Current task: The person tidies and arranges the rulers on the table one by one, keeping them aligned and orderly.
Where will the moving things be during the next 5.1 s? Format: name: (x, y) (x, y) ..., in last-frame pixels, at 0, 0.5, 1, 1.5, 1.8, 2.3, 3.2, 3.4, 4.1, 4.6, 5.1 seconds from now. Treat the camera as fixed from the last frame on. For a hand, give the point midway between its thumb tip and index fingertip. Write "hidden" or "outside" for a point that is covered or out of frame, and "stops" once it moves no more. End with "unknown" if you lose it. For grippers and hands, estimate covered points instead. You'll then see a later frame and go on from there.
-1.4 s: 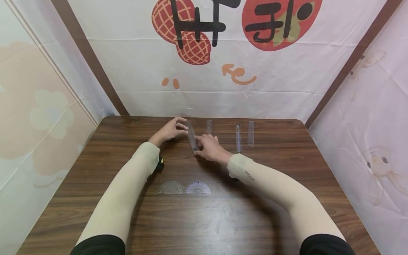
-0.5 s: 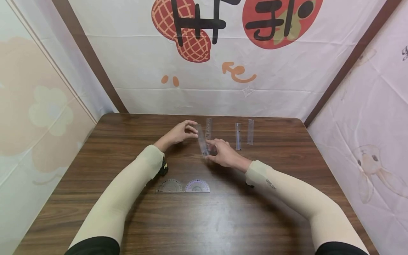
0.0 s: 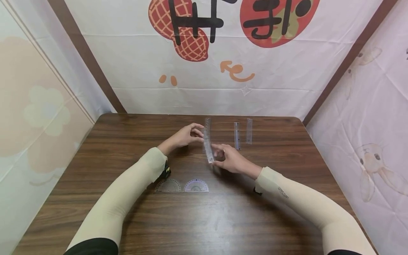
clear plastic ruler: (208, 147) (212, 150) (215, 156) (216, 160) (216, 165) (216, 169) (215, 173) stops
left hand: (195, 134) (201, 138) (204, 142) (205, 147) (205, 151) (206, 155) (206, 160) stops
right hand: (204, 154) (208, 158) (210, 163) (211, 168) (211, 172) (210, 178) (209, 182) stops

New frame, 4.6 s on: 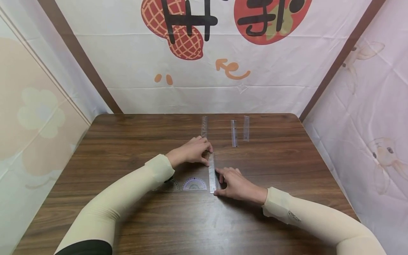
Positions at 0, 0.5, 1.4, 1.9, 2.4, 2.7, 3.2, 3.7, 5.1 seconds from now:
clear stencil ruler with holes: (204, 130) (204, 130) (204, 130) (204, 130) (204, 130) (204, 130) (204, 130) (204, 130) (210, 124)
left hand: (202, 159) (202, 159) (214, 141) (215, 135) (206, 126) (202, 124) (196, 121) (196, 118) unknown
right hand: (206, 181) (205, 180) (222, 157) (225, 151) (215, 147) (207, 146) (201, 145) (199, 145) (197, 146)

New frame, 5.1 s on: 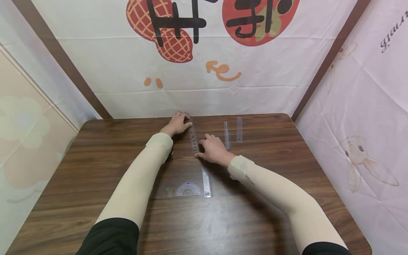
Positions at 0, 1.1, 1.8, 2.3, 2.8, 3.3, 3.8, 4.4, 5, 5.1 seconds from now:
clear stencil ruler with holes: (193, 136) (187, 138) (189, 138) (197, 141) (203, 147) (211, 153) (216, 160) (217, 166) stops
right hand: (189, 149) (186, 150) (189, 149) (197, 152) (203, 157) (209, 162) (212, 170) (212, 177) (211, 180) (211, 181)

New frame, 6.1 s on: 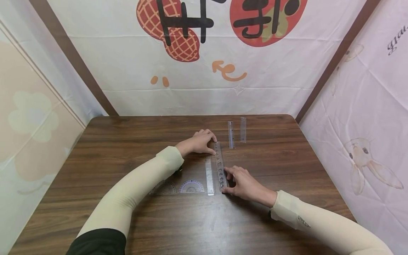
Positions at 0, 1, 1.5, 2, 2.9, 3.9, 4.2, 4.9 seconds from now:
left hand: (208, 147) (208, 148) (208, 148) (210, 143) (216, 134) (217, 128) stops
right hand: (215, 179) (215, 181) (215, 181) (218, 174) (226, 149) (224, 144) stops

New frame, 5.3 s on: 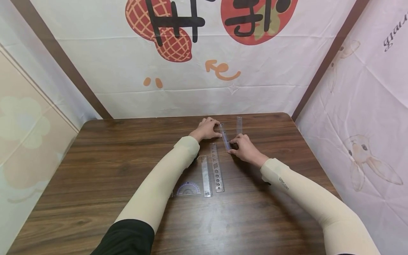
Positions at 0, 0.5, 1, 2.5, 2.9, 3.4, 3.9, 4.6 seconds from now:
blue-tinted ruler: (225, 137) (224, 137) (224, 137) (221, 138) (222, 141) (224, 147) (225, 154) (227, 164)
left hand: (212, 129) (211, 129) (211, 129) (208, 130) (209, 132) (211, 138) (213, 144) (215, 153)
right hand: (221, 147) (220, 147) (220, 147) (218, 148) (219, 151) (220, 158) (221, 166) (223, 176)

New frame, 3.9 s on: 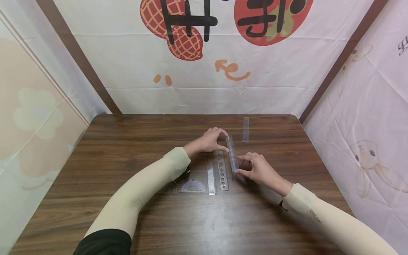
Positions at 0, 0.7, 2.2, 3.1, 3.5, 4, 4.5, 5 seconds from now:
blue-tinted ruler: (232, 154) (234, 164) (234, 171) stops
left hand: (220, 143) (222, 152) (222, 158) (221, 159) (221, 159) stops
right hand: (228, 165) (229, 175) (228, 183) stops

